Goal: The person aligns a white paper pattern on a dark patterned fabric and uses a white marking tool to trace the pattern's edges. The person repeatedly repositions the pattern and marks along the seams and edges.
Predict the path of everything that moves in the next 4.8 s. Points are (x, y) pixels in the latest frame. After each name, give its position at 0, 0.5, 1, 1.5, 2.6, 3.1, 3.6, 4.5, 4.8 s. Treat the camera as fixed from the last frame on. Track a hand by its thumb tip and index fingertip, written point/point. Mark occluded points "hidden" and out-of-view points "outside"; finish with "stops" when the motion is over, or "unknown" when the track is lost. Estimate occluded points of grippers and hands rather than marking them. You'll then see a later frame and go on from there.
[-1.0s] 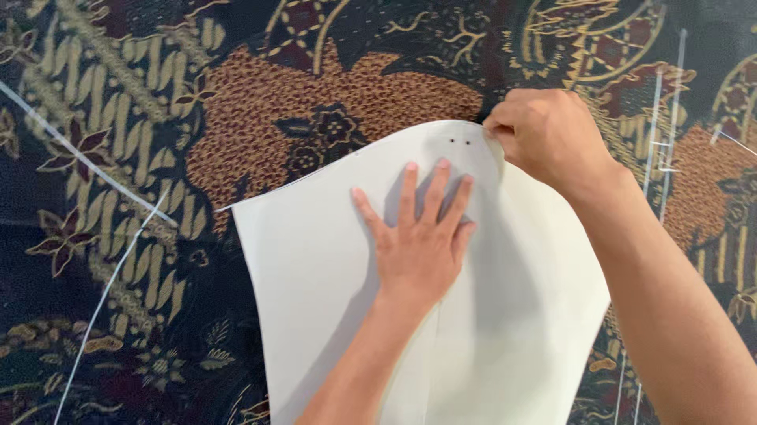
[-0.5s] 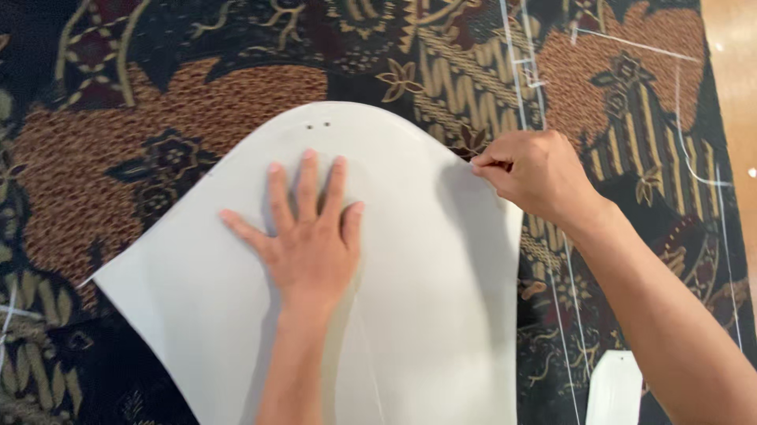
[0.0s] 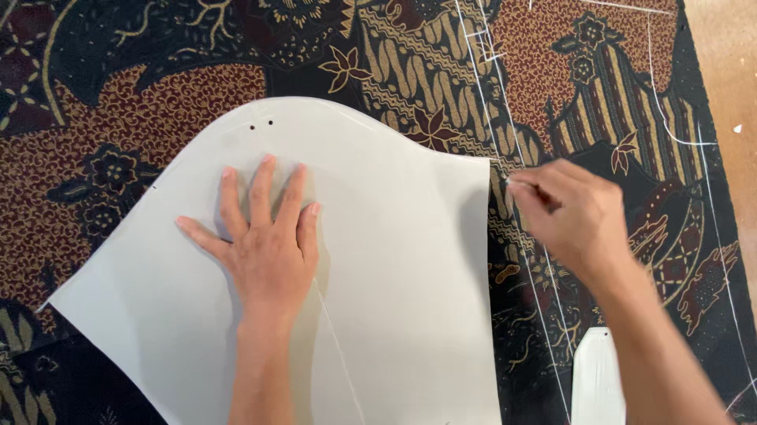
white tailor's chalk: (507, 181) (494, 166) (489, 375) outside outside (155, 318) outside outside outside
left hand: (313, 211)/(303, 177) (399, 269)/(398, 222) (410, 285)/(400, 225) unknown
right hand: (514, 186)/(514, 176) (486, 168)/(494, 161) (488, 385)/(494, 377) outside outside (157, 326)/(156, 312) outside outside outside

